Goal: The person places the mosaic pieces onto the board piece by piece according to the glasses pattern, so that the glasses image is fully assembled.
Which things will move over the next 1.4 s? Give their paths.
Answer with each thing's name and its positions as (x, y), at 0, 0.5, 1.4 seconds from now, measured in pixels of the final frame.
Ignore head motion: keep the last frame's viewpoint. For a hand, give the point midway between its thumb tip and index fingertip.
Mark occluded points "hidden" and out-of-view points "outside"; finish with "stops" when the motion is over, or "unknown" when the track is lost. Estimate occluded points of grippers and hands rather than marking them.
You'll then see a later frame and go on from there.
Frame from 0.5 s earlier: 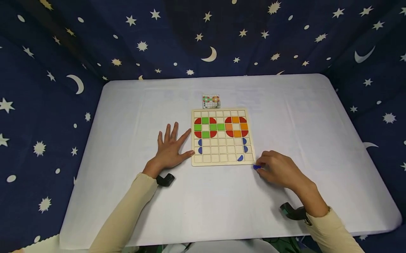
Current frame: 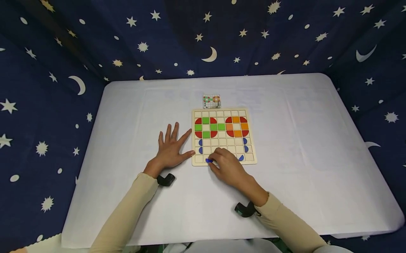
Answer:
blue semicircular mosaic piece: (209, 161) (208, 156) (199, 150)
right hand: (209, 163) (206, 159) (199, 151)

